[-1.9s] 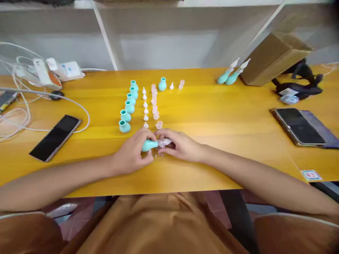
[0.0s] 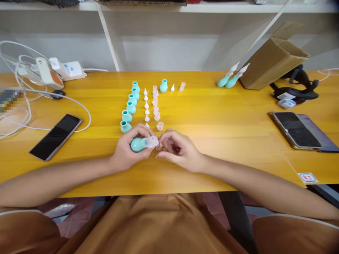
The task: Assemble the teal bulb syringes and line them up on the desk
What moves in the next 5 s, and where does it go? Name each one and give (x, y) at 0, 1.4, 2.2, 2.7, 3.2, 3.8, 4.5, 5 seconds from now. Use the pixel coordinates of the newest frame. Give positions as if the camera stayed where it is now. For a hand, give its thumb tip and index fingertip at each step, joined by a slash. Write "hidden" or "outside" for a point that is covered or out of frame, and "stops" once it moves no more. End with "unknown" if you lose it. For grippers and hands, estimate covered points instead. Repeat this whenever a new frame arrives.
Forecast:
teal bulb: (138, 145) (148, 146) (146, 145) (145, 149) (142, 148) (140, 144) (169, 101) (170, 89)
clear plastic tube: (152, 142) (162, 145) (161, 144) (160, 148) (153, 147) (151, 138) hidden (185, 85)
white nozzle tip: hidden hidden hidden (168, 147) (177, 93) (174, 94) stops
left hand: (156, 147)/(149, 142) (162, 153)/(157, 146) (160, 150)/(157, 143) (157, 154)/(158, 148) (158, 152)/(156, 146) (156, 147)/(152, 137) (185, 100)/(164, 103) (166, 92)/(169, 88)
right hand: (157, 155)/(159, 144) (167, 150)/(167, 149) (166, 145)/(164, 141) (166, 154)/(162, 150) (177, 93)/(176, 94) (187, 78)/(183, 95) (228, 27)/(217, 86) (180, 87)/(191, 92)

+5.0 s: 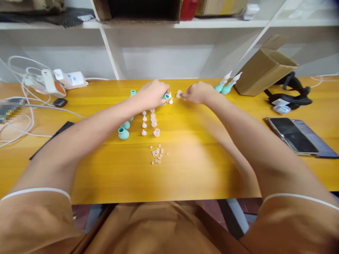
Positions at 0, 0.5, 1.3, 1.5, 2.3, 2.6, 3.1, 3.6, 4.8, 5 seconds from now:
teal bulb: (166, 98) (162, 98) (160, 100) stops
teal bulb: (219, 87) (219, 87) (219, 87) (218, 87) (148, 139) (147, 148) (150, 155) (149, 154) (141, 145) (141, 144)
clear plastic tube: (225, 81) (225, 81) (225, 81) (210, 92) (158, 130) (159, 144) (160, 153) (159, 151) (152, 140) (152, 140)
white nozzle tip: (228, 75) (228, 75) (226, 76) (218, 82) (160, 125) (163, 143) (163, 152) (164, 150) (160, 147) (160, 148)
left hand: (163, 100)/(165, 96) (160, 99)/(164, 93) (167, 92)/(169, 92) (168, 92)/(167, 93) (158, 142)/(158, 136) (153, 151)/(152, 141) (155, 158)/(154, 153) (153, 155)/(154, 151) (158, 150)/(151, 144) (159, 151)/(152, 144)

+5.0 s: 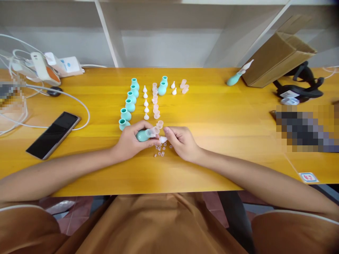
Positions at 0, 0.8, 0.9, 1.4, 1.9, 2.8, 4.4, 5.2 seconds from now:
teal bulb: (143, 135) (148, 142) (150, 146) (150, 144) (149, 141) (157, 136) (164, 96) (164, 96)
clear plastic tube: (154, 132) (158, 141) (161, 147) (161, 145) (161, 140) (170, 134) (186, 96) (186, 96)
white nozzle tip: (163, 140) (166, 141) (170, 142) (178, 120) (178, 99) stops
left hand: (162, 142)/(154, 135) (155, 147)/(155, 144) (154, 150)/(157, 148) (157, 148)/(159, 146) (157, 144)/(156, 142) (176, 141)/(157, 136) (163, 82)/(162, 81) (164, 79)/(165, 73)
right hand: (164, 129)/(174, 142) (165, 133)/(178, 142) (167, 135)/(179, 143) (177, 116)/(188, 122) (174, 92)/(180, 98) (166, 122)/(175, 141) (274, 26)/(254, 50) (237, 65)/(243, 60)

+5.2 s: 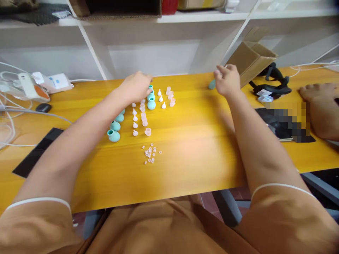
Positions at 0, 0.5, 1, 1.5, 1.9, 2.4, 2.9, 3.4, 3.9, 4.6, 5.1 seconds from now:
teal bulb: (212, 85) (191, 98) (134, 148) (142, 158) (141, 157) (142, 156) (139, 153) (139, 153) (139, 153) (128, 147) (129, 146)
clear plastic tube: (209, 79) (201, 79) (144, 144) (151, 155) (150, 153) (151, 153) (149, 149) (149, 149) (149, 149) (140, 140) (140, 140)
white nozzle tip: hidden hidden (149, 142) (156, 153) (156, 151) (156, 151) (154, 147) (154, 147) (154, 147) (146, 137) (146, 136)
left hand: (150, 91)/(151, 85) (155, 117)/(153, 89) (137, 152)/(135, 144) (142, 163)/(144, 156) (142, 161)/(144, 154) (142, 161)/(144, 154) (141, 157)/(142, 150) (141, 156)/(142, 149) (140, 157)/(141, 150) (134, 150)/(128, 142) (135, 149)/(131, 141)
right hand: (214, 73)/(219, 68) (210, 63)/(193, 64) (150, 140)/(150, 136) (143, 170)/(145, 152) (143, 166)/(144, 151) (144, 165)/(144, 151) (146, 157)/(143, 148) (144, 165)/(142, 148) (144, 164)/(142, 148) (149, 143)/(143, 123) (155, 149)/(147, 131)

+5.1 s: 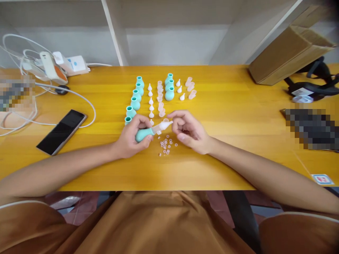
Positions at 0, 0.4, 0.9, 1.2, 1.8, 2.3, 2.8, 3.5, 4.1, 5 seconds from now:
teal bulb: (144, 134) (151, 144) (151, 140) (152, 140) (153, 141) (153, 141) (156, 141) (143, 138) (141, 136) (154, 143)
clear plastic tube: (156, 128) (164, 141) (163, 136) (164, 137) (165, 136) (167, 139) (169, 143) (152, 138) (150, 134) (162, 145)
white nozzle tip: (165, 125) (172, 139) (170, 134) (171, 135) (172, 135) (175, 138) (183, 113) (163, 134) (163, 137) (185, 107)
left hand: (153, 136)/(148, 128) (156, 147)/(158, 139) (155, 143)/(156, 135) (156, 143)/(158, 137) (158, 143)/(159, 136) (161, 147)/(162, 138) (161, 149)/(164, 141) (158, 140)/(162, 134) (161, 140)/(156, 140) (158, 147)/(164, 143)
right hand: (177, 138)/(168, 119) (165, 148)/(160, 134) (166, 143)/(159, 128) (169, 144)/(159, 131) (177, 123)/(184, 135) (176, 134)/(183, 146) (177, 117)/(203, 116) (164, 125)/(165, 141) (164, 130)/(169, 144) (179, 102)/(188, 106)

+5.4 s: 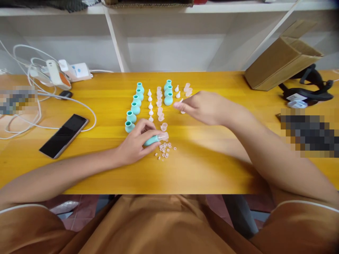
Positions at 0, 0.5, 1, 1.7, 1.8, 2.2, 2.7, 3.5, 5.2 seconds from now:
teal bulb: (151, 141) (167, 109) (171, 94) (168, 108) stops
clear plastic tube: (164, 136) hidden hidden (192, 106) stops
left hand: (158, 141)/(164, 133) (176, 120)/(182, 98) (175, 98)/(184, 77) (171, 104)/(178, 97) (172, 104)/(179, 98) (174, 96)/(181, 90) (110, 100)/(114, 93) (119, 105)/(118, 97) (120, 107)/(118, 98)
right hand: (172, 107)/(185, 117) (168, 107)/(174, 119) (202, 80)/(220, 90) (190, 106)/(199, 108) (189, 106)/(198, 109) (200, 94)/(214, 100) (203, 102)/(200, 97) (195, 104)/(197, 94) (202, 99)/(197, 98)

